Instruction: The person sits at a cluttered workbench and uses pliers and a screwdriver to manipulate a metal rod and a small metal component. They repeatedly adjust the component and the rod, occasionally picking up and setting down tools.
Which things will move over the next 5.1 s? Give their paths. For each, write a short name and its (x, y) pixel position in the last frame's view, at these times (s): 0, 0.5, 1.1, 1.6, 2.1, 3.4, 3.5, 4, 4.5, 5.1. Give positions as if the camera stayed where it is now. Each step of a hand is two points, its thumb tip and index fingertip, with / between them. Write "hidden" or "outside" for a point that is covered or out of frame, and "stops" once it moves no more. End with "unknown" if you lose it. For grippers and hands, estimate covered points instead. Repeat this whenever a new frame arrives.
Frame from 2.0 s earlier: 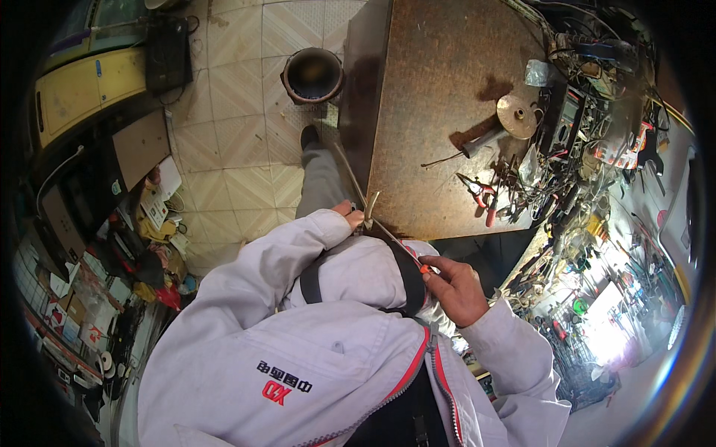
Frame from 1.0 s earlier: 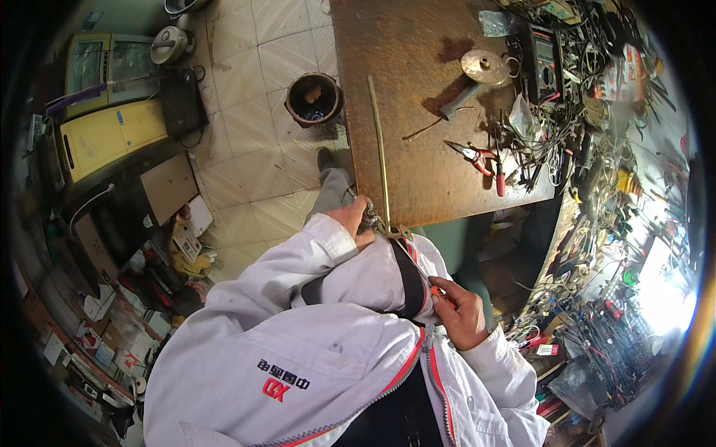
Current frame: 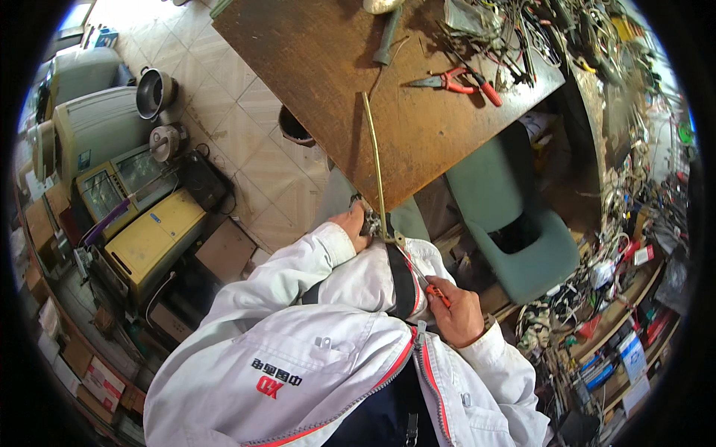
metal gas valve with long brass tube: (380, 212) (388, 211) (392, 212) (395, 216) (387, 215) (390, 221) (390, 220) (389, 213) (386, 212) (397, 207)
orange-handled screwdriver: (427, 287) (425, 285) (433, 285) (453, 269) (467, 251) (469, 249) (469, 248) (469, 249) (461, 259) (446, 264)
left hand: (368, 234)/(359, 208) (374, 232)/(361, 199) (393, 225)/(368, 189) (400, 231)/(379, 194) (403, 220)/(396, 193) (397, 218)/(397, 198) (392, 212)/(399, 198) (390, 210)/(393, 200) (400, 223)/(396, 205) (412, 214)/(407, 194)
right hand: (434, 298)/(431, 280) (427, 293)/(426, 277) (440, 293)/(436, 274) (461, 278)/(455, 259) (476, 258)/(468, 242) (477, 258)/(468, 238) (477, 257)/(468, 237) (477, 256)/(469, 240) (471, 267)/(461, 248) (456, 274)/(446, 254)

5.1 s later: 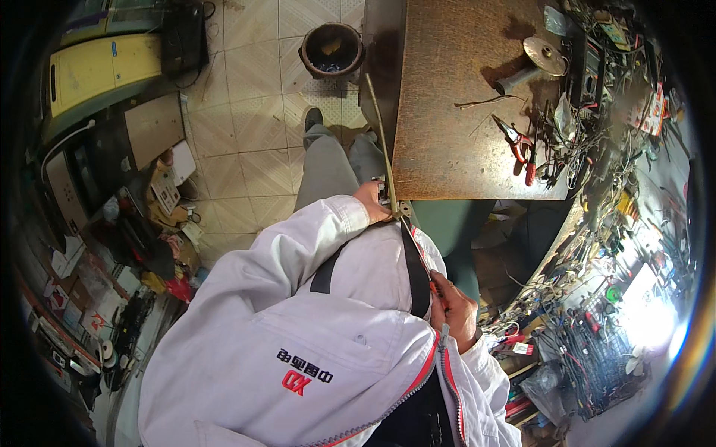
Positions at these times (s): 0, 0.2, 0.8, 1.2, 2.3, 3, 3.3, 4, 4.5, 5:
metal gas valve with long brass tube: (392, 198) (397, 198) (397, 199) (373, 196) (380, 204) (378, 207) (383, 203) (372, 185) (347, 187) (350, 191)
orange-handled screwdriver: (430, 280) (433, 284) (428, 275) (420, 281) (422, 279) (414, 284) (419, 277) (428, 285) (432, 284) (435, 277)
left hand: (402, 212)/(407, 192) (406, 213)/(409, 194) (405, 216)/(403, 199) (385, 216)/(386, 201) (393, 224)/(392, 210) (391, 226)/(393, 205) (395, 222)/(397, 204) (379, 212)/(386, 195) (361, 204)/(366, 181) (368, 201)/(367, 181)
right hand: (434, 293)/(436, 272) (434, 291)/(437, 272) (433, 304)/(430, 274) (416, 302)/(419, 276) (421, 295)/(426, 272) (414, 307)/(421, 280) (420, 306)/(427, 274) (431, 305)/(437, 290) (430, 300)/(440, 285) (436, 295)/(444, 279)

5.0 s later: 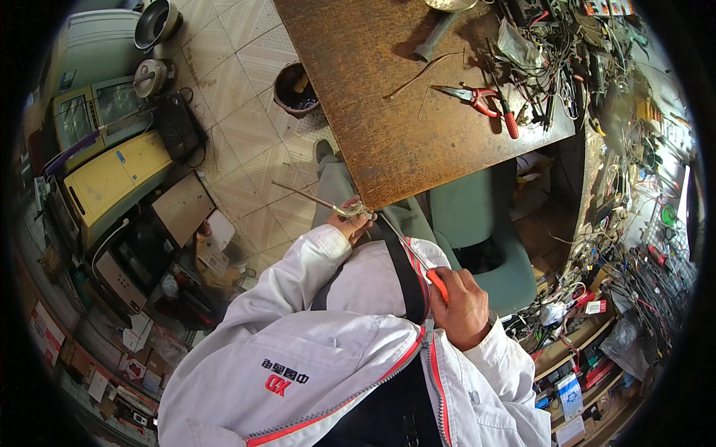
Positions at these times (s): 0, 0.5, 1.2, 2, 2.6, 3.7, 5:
metal gas valve with long brass tube: (345, 212) (350, 222) (356, 219) (384, 191) (386, 212) stops
orange-handled screwdriver: (430, 273) (435, 263) (413, 262) (416, 267) (418, 271) stops
left hand: (362, 215)/(360, 197) (370, 215)/(358, 193) (376, 211)/(362, 189) (407, 194)/(394, 182) (378, 197)/(385, 194) (383, 206)/(389, 200) (386, 203)/(389, 197)
right hand: (435, 290)/(439, 272) (444, 277)/(443, 259) (425, 290)/(419, 267) (393, 269)/(401, 250) (413, 283)/(422, 268) (409, 290)/(416, 272) (414, 288)/(421, 267)

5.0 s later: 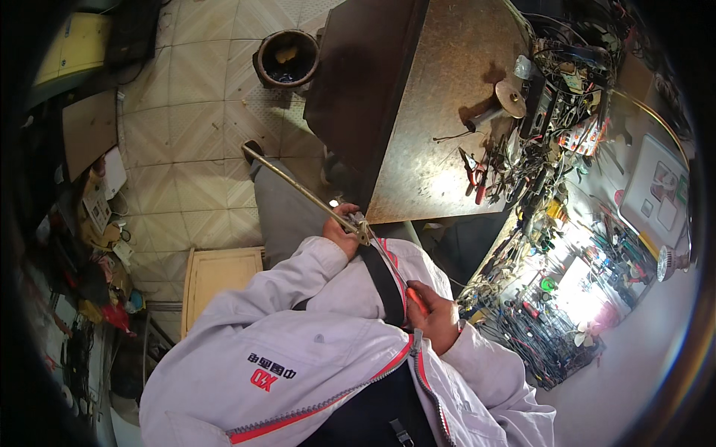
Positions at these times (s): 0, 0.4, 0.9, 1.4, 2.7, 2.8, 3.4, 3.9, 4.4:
metal gas valve with long brass tube: (349, 226) (352, 223) (351, 228) (346, 213) (453, 254) (459, 253) (490, 239) (489, 231) (477, 227)
orange-handled screwdriver: (408, 291) (411, 288) (412, 287) (414, 284) (457, 239) (466, 243) (486, 282) stops
left hand: (352, 216)/(354, 210) (364, 225)/(357, 208) (364, 226)/(356, 210) (368, 223)/(356, 201) (464, 252)/(465, 224) (468, 247)/(472, 221) (500, 239)/(504, 195) (497, 235)/(502, 190) (489, 229)/(491, 186)
right hand: (409, 303)/(410, 285) (411, 300)/(413, 284) (416, 302)/(416, 283) (416, 296)/(417, 277) (459, 254)/(457, 235) (469, 257)/(465, 240) (490, 292)/(483, 275) stops

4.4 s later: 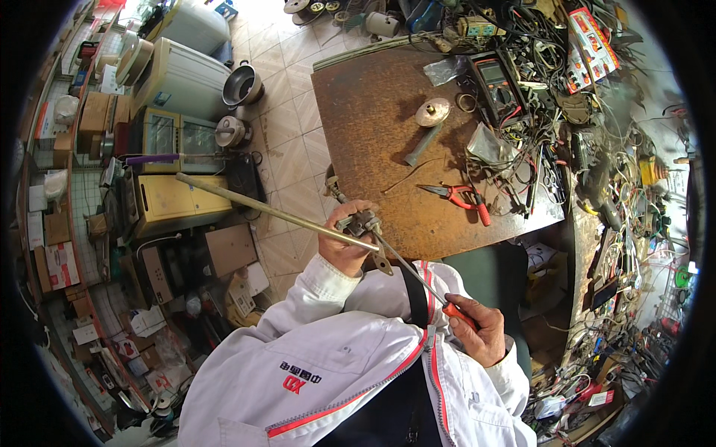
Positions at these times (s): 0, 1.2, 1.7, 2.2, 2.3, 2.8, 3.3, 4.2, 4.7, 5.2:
metal gas valve with long brass tube: (350, 238) (358, 203) (395, 187) (407, 180) stops
orange-handled screwdriver: (446, 307) (433, 294) (478, 248) (491, 217) (491, 215) (495, 201) (498, 205) (497, 213) (493, 218) (496, 211)
left hand: (374, 238)/(360, 204) (381, 212)/(376, 189) (409, 196)/(406, 176) (416, 187)/(412, 164) (415, 185)/(411, 163) (414, 179)/(409, 159) (417, 183)/(412, 158) stops
right hand: (450, 320)/(450, 298) (449, 309)/(463, 285) (488, 269)/(498, 254) (519, 219)/(508, 220) (519, 213)/(509, 214) (515, 199)/(512, 198) (519, 207)/(514, 210) (520, 218)/(512, 216) (516, 220)/(511, 221) (519, 212)/(515, 211)

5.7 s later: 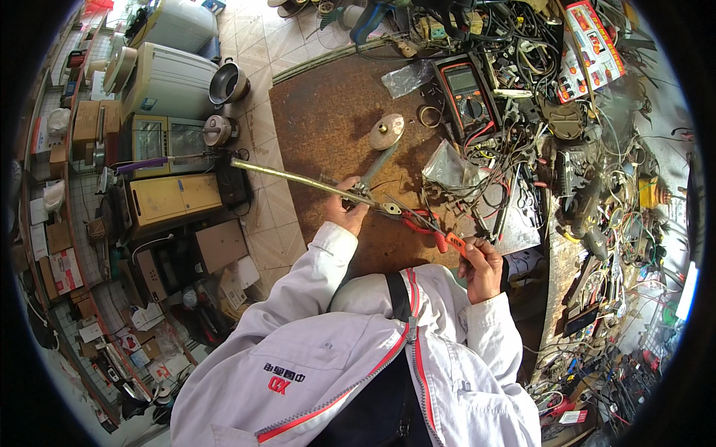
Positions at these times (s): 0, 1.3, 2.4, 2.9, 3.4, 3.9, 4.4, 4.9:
metal gas valve with long brass tube: (357, 198) (360, 194) (339, 219) (333, 216) (334, 218) (348, 211) (392, 200) (426, 199)
orange-handled screwdriver: (450, 238) (444, 246) (453, 259) (442, 244) (422, 199) (432, 211) stops
black and yellow cordless drill: (586, 210) (586, 210) (586, 210) (586, 210) (586, 210) (586, 210) (576, 203) (578, 145)
left hand: (367, 199)/(358, 180) (366, 199)/(367, 191) (344, 222)/(354, 188) (337, 222)/(339, 189) (341, 223)/(345, 198) (357, 219)/(362, 197) (400, 204)/(402, 182) (432, 205)/(431, 179)
right hand: (469, 246)/(467, 244) (463, 251)/(458, 251) (481, 264)/(475, 261) (455, 255)/(452, 250) (425, 227)/(443, 200) (476, 238)/(483, 226) (574, 237)/(588, 220) (566, 169)/(583, 166)

